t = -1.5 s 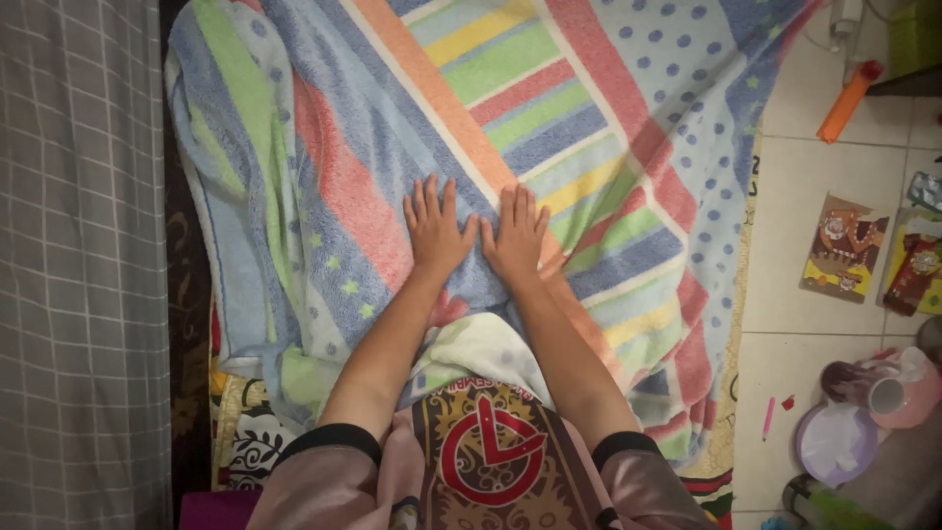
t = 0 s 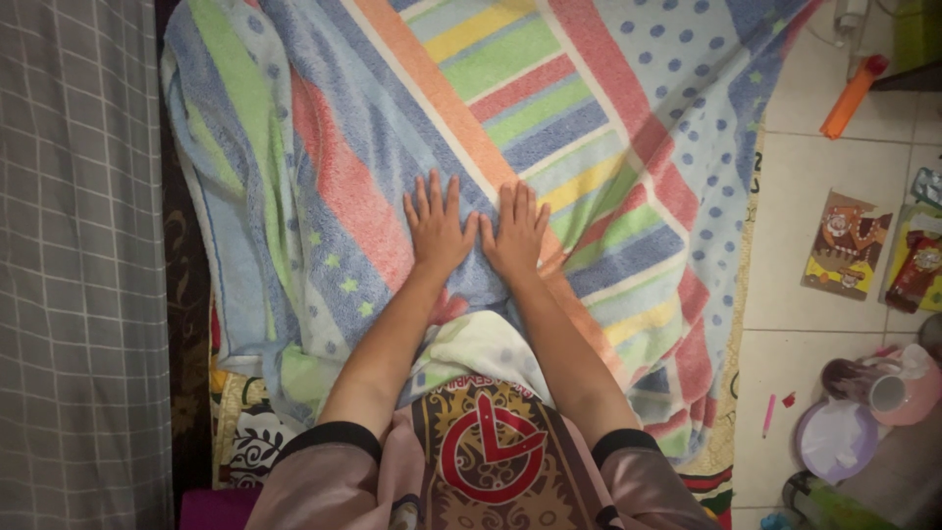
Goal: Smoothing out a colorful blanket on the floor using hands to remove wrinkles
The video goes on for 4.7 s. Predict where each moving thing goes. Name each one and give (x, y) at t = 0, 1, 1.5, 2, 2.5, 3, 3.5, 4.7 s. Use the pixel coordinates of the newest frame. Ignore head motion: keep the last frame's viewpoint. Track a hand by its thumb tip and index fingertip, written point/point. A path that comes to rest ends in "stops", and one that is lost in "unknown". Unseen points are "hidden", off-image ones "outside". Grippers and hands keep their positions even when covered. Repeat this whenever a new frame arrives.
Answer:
left hand: (476, 213)/(455, 177) (476, 214)/(460, 179) (477, 213)/(460, 178) (478, 217)/(477, 187) (478, 215)/(462, 178) (479, 216)/(468, 183) (499, 257)/(500, 224) (488, 262)/(497, 224)
right hand: (480, 217)/(505, 184) (481, 216)/(505, 184) (481, 216)/(505, 184) (481, 216)/(505, 185) (481, 215)/(505, 184) (482, 216)/(504, 184) (452, 248)/(479, 211) (452, 267)/(464, 247)

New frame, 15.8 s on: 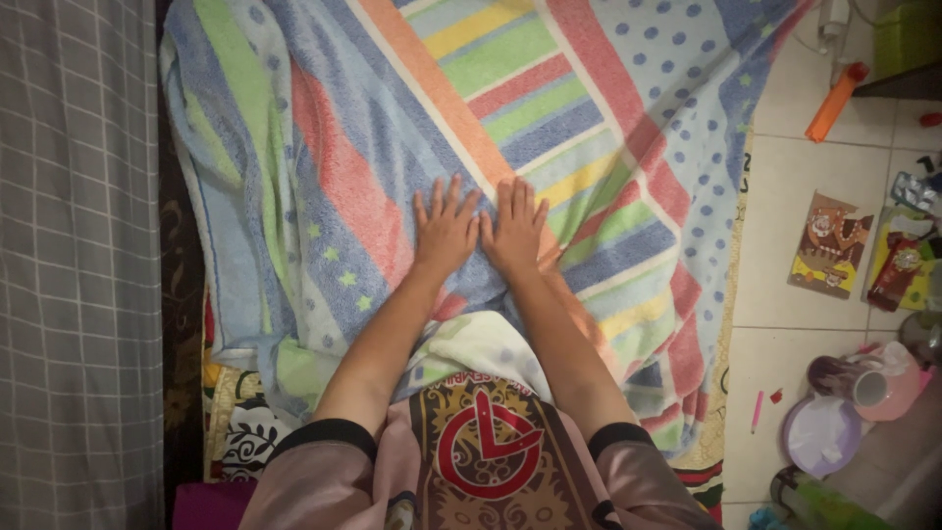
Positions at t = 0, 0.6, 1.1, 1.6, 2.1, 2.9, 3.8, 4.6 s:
left hand: (477, 218)/(479, 190) (476, 217)/(465, 182) (467, 219)/(448, 182) (452, 218)/(442, 197) (339, 190)/(311, 184) (325, 186)/(313, 188) (332, 191)/(323, 193) (374, 168)/(319, 131)
right hand: (480, 212)/(504, 181) (478, 214)/(497, 183) (474, 231)/(489, 195) (496, 226)/(523, 196) (463, 236)/(479, 199) (486, 193)/(513, 161) (466, 231)/(478, 198) (464, 223)/(478, 187)

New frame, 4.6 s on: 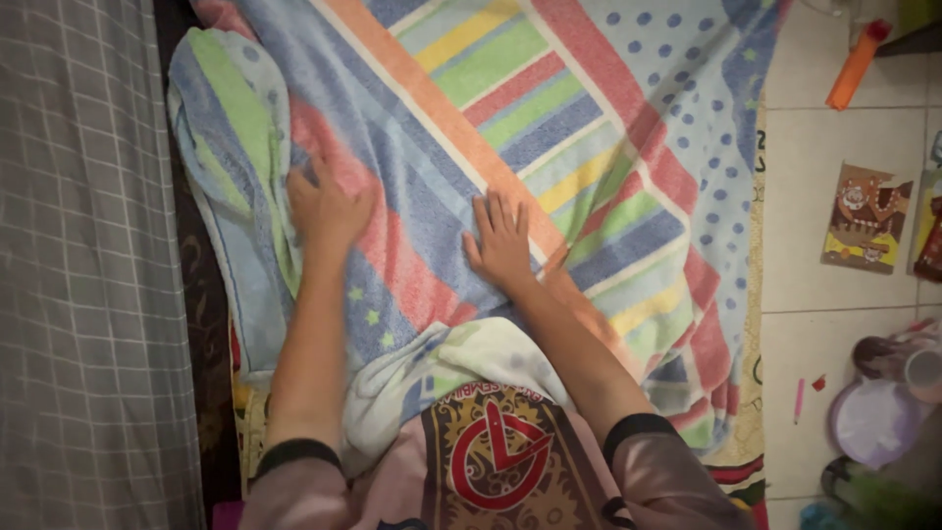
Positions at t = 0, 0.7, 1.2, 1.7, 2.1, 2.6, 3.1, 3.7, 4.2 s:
colorful striped and dotted blanket: (474, 185) (469, 163) (464, 134) (458, 124) (463, 136) (466, 160) stops
left hand: (368, 189)/(313, 160) (363, 102)/(302, 58) (342, 39)/outside outside (384, 36)/outside (464, 197)/(439, 164) (477, 220)/(461, 184) stops
right hand: (463, 233)/(474, 197) (466, 148)/(486, 109) (450, 87)/(481, 40) (444, 44)/outside (451, 54)/(473, 11) (482, 202)/(504, 169) (486, 221)/(506, 184) (468, 186)/(489, 148) (466, 185)/(488, 148)

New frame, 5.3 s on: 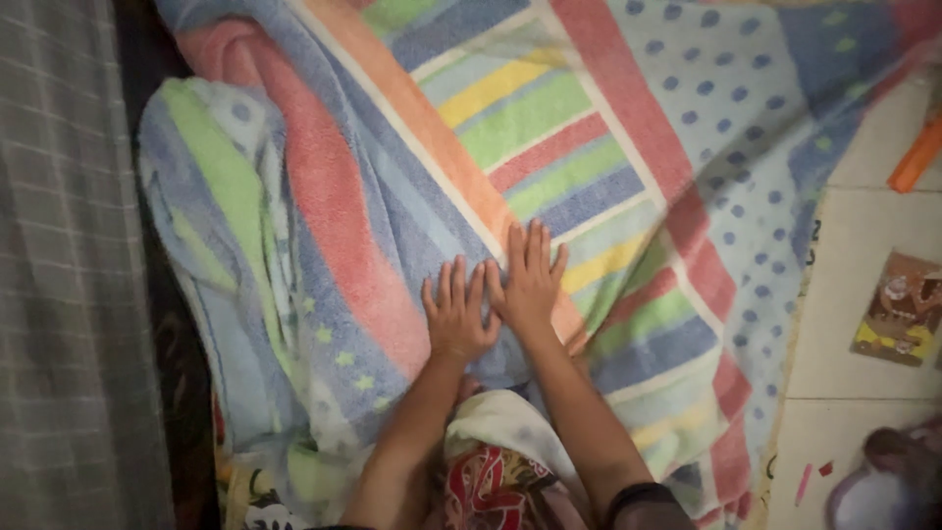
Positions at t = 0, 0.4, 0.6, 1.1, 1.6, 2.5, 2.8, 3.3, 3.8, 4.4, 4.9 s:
colorful striped and dotted blanket: (486, 241) (485, 249) (490, 259) (493, 270) (489, 267) (480, 270) (484, 272) (487, 278) (485, 288) (484, 294) (477, 288)
left hand: (493, 310)/(483, 266) (490, 315)/(477, 272) (491, 313)/(475, 274) (485, 321)/(468, 284) (489, 322)/(470, 283) (483, 319)/(471, 277) (487, 319)/(474, 278) (464, 312)/(432, 276) (441, 325)/(417, 288) (434, 327)/(411, 288) (444, 328)/(433, 280)
right hand: (487, 262)/(513, 227) (492, 278)/(512, 247) (497, 298)/(517, 265) (494, 323)/(510, 285) (499, 317)/(529, 281) (498, 312)/(528, 276) (495, 318)/(521, 280) (504, 317)/(530, 280) (508, 324)/(532, 291) (483, 352)/(492, 309) (490, 335)/(511, 296)

